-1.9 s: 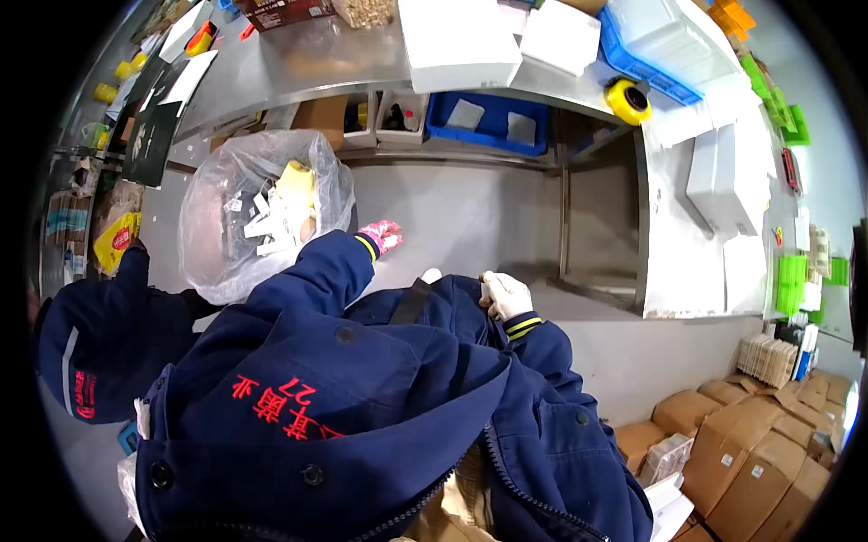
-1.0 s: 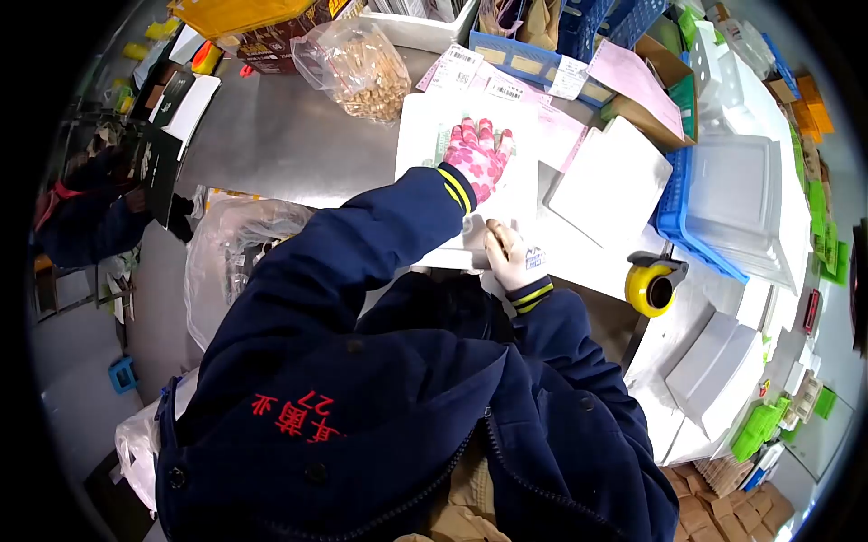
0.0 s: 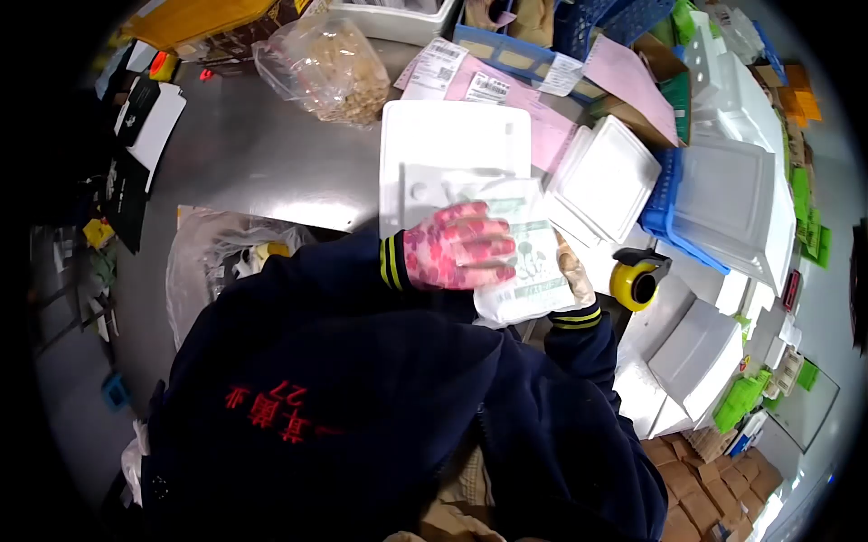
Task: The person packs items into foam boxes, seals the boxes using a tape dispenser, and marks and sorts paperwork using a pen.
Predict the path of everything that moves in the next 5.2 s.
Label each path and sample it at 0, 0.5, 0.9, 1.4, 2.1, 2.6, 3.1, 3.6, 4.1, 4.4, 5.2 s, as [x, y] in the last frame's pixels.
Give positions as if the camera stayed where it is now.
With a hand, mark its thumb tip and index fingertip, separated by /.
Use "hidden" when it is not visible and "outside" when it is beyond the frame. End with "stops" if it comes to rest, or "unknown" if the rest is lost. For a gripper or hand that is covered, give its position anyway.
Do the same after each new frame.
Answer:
white pack with green print: [518, 255] [611, 186] [613, 187] [620, 168] stops
perforated foam insert: [453, 165] [453, 165] [453, 165] [453, 165] [453, 165] [453, 165] [453, 165] [465, 189] [474, 206] [482, 211] [196, 217]
illustrated booklet: hidden hidden outside outside [456, 221] [461, 245] [500, 173] [557, 184] [606, 190] [579, 173] [449, 163]
left hand: [482, 268]/[509, 269] [382, 17]/outside outside [391, 13]/outside [434, 181]/[438, 152] [410, 267]/[417, 255] [466, 181]/[464, 189] [459, 233]/[448, 197] [463, 242]/[459, 196] [444, 246]/[457, 183] [249, 295]/[238, 254]
right hand: [559, 262]/[541, 228] [631, 217]/[632, 199] [627, 224]/[637, 220] [552, 83]/[614, 49] [476, 254]/[453, 236] [491, 285]/[482, 231] [536, 212]/[524, 194] [575, 215]/[567, 219] [611, 225]/[604, 222] [585, 218]/[580, 214] [426, 178]/[430, 136]

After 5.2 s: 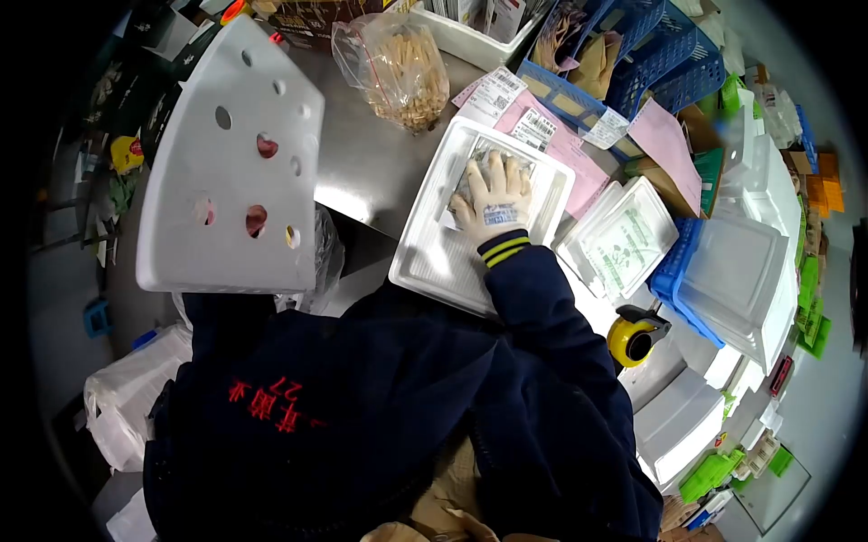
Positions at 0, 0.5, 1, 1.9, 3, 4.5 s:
perforated foam insert: [241, 169] [380, 186] [387, 159] [364, 162] [412, 188] [493, 218]
small wooden utensil: hidden hidden hidden [393, 51] [549, 198] hidden
left hand: [266, 261]/[264, 220] [420, 217]/[390, 199] [437, 215]/[466, 188] [448, 211]/[468, 191] [440, 228]/[460, 179] [470, 266]/[510, 264]
right hand: [461, 198]/[475, 161] [478, 197]/[476, 163] [507, 177]/[492, 161] [380, 67]/[397, 48] [542, 212]/[550, 200] [534, 246]/[543, 230]

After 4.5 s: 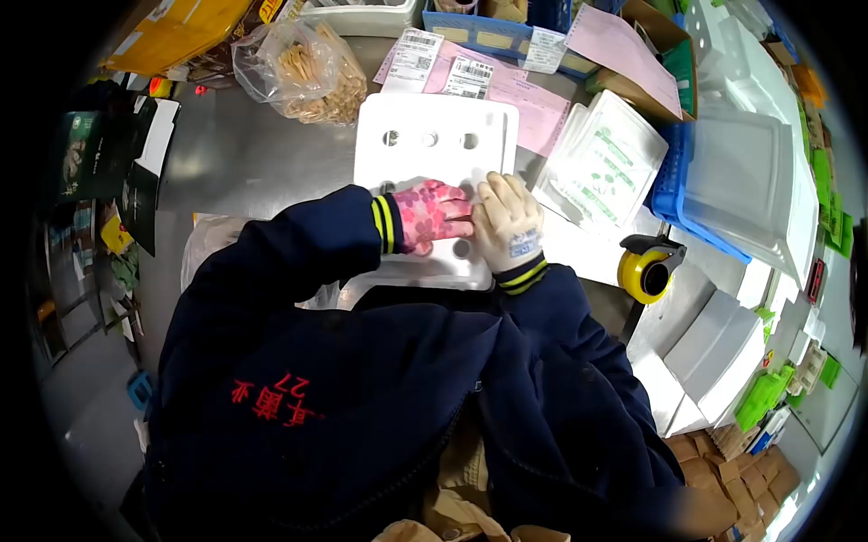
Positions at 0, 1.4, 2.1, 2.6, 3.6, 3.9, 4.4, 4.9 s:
white pack with green print: [609, 163] [606, 161] [472, 215] [414, 191] hidden hidden hidden [419, 217]
perforated foam insert: [431, 187] [438, 190] [485, 166] stops
yellow-taped cardboard box: [176, 33] [176, 33] [176, 33] [176, 33] hidden hidden outside outside
left hand: [430, 242]/[470, 229] [481, 191]/[489, 142] [389, 234]/[370, 189] [317, 182]/[294, 146] [153, 20]/[148, 32] unknown
right hand: [484, 203]/[487, 183] [598, 176]/[642, 186] [494, 208]/[493, 192] [393, 207]/[394, 168] unknown

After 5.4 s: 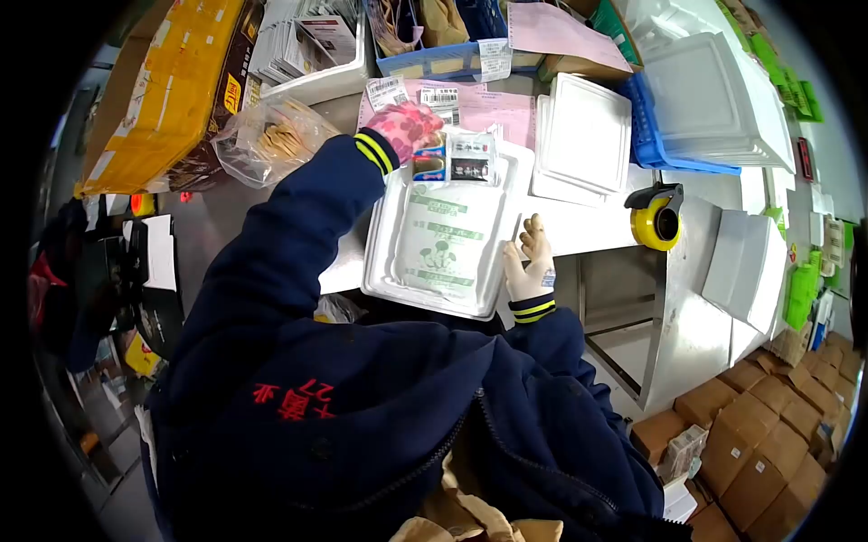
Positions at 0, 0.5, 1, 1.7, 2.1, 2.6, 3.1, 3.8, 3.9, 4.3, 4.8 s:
white foam box: [448, 228] [452, 224] [453, 214] [465, 225] [465, 225] hidden hidden hidden hidden hidden hidden
sauce sachet packet: [454, 157] [467, 185] [460, 183] [461, 183] hidden hidden hidden hidden hidden hidden hidden
white foam lid: hidden hidden hidden [788, 102] [534, 141] [468, 217] [476, 228] [478, 222] [480, 224] [487, 222] [497, 218]
left hand: [431, 141]/[437, 125] [465, 197]/[479, 163] [466, 192]/[470, 165] [439, 186]/[431, 163] [266, 218]/[241, 198] [516, 133]/[504, 98] [525, 121]/[498, 123] [532, 118]/[499, 121] [536, 121]/[503, 121] [535, 123]/[512, 118] [515, 110]/[508, 102]
right hand: [509, 244]/[535, 218] [498, 241]/[528, 204] [511, 219]/[521, 191] [801, 139]/[810, 134] [683, 131]/[680, 110] [499, 295]/[518, 244] [510, 296]/[539, 265] [513, 289]/[529, 259] [512, 288]/[529, 259] [508, 279]/[532, 252] [532, 271]/[545, 247]

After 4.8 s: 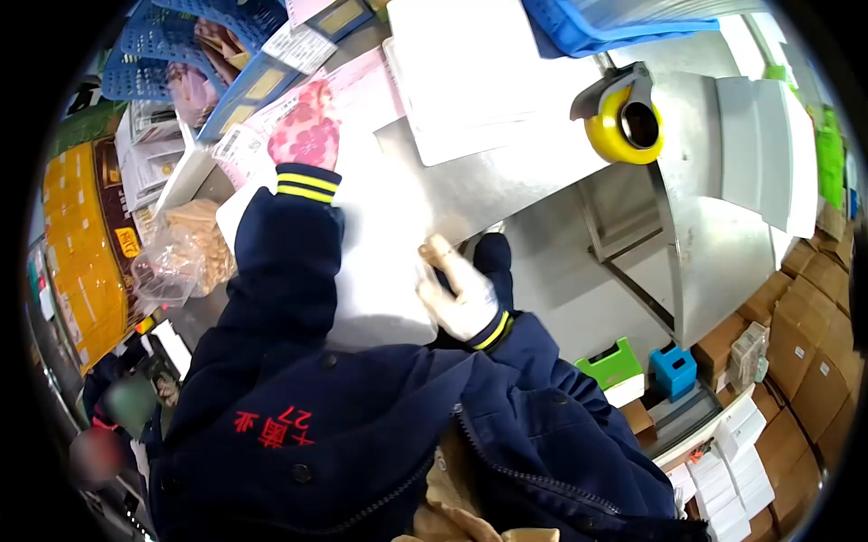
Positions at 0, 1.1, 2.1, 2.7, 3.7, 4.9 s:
white foam box: hidden [399, 241] hidden hidden [397, 308] hidden
white foam lid: [359, 244] [346, 257] [353, 267] [360, 266] [370, 265] [345, 270]
yellow tape dispenser: [624, 119] [456, 129] [435, 144] [422, 140] [481, 366] [471, 242]
left hand: [328, 95]/[324, 86] [310, 95]/[305, 81] [322, 107]/[311, 71] [347, 119]/[333, 93] [383, 228]/[355, 200] [313, 192]/[288, 172]
right hand: [431, 285]/[444, 242] [522, 97]/[498, 91] [505, 91]/[456, 98] [490, 112]/[449, 113] [516, 347]/[484, 338] [537, 211]/[500, 221]

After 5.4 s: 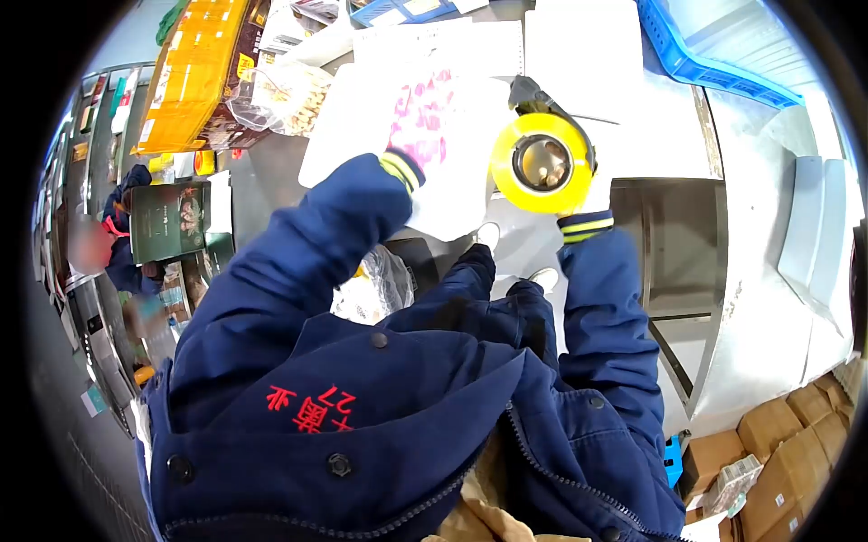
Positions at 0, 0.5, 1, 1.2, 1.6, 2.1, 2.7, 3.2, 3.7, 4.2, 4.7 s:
white foam box: hidden [467, 193] [469, 195] [444, 200] [406, 189] [424, 224] [457, 210] [435, 209] [416, 206] [411, 206] [456, 192]
white foam lid: [400, 142] [431, 138] [456, 142] [438, 141] [412, 136] [418, 157] [430, 135] [436, 153] [423, 153] [411, 158] [432, 129]
yellow tape dispenser: [542, 159] [542, 209] [486, 294] [483, 292] [473, 285] [508, 84] [540, 128] [521, 295] [496, 303] [493, 292] [549, 105]
left hand: [464, 111]/[461, 76] [476, 131]/[478, 97] [486, 133]/[491, 103] [492, 159]/[516, 148] [398, 56]/[399, 48] [417, 96]/[406, 72] [458, 97]/[451, 68] [454, 91]/[464, 64] [462, 76]/[482, 69] [347, 72]/[350, 57] [471, 79]/[463, 53]
right hand: [595, 145]/[569, 133] [594, 192]/[563, 177] [533, 296]/[510, 270] [525, 300]/[504, 273] [517, 288]/[497, 263] [570, 71]/[540, 69] [589, 118]/[557, 110] [590, 275]/[539, 260] [541, 311]/[514, 281] [549, 295]/[519, 276] [600, 93]/[573, 87]

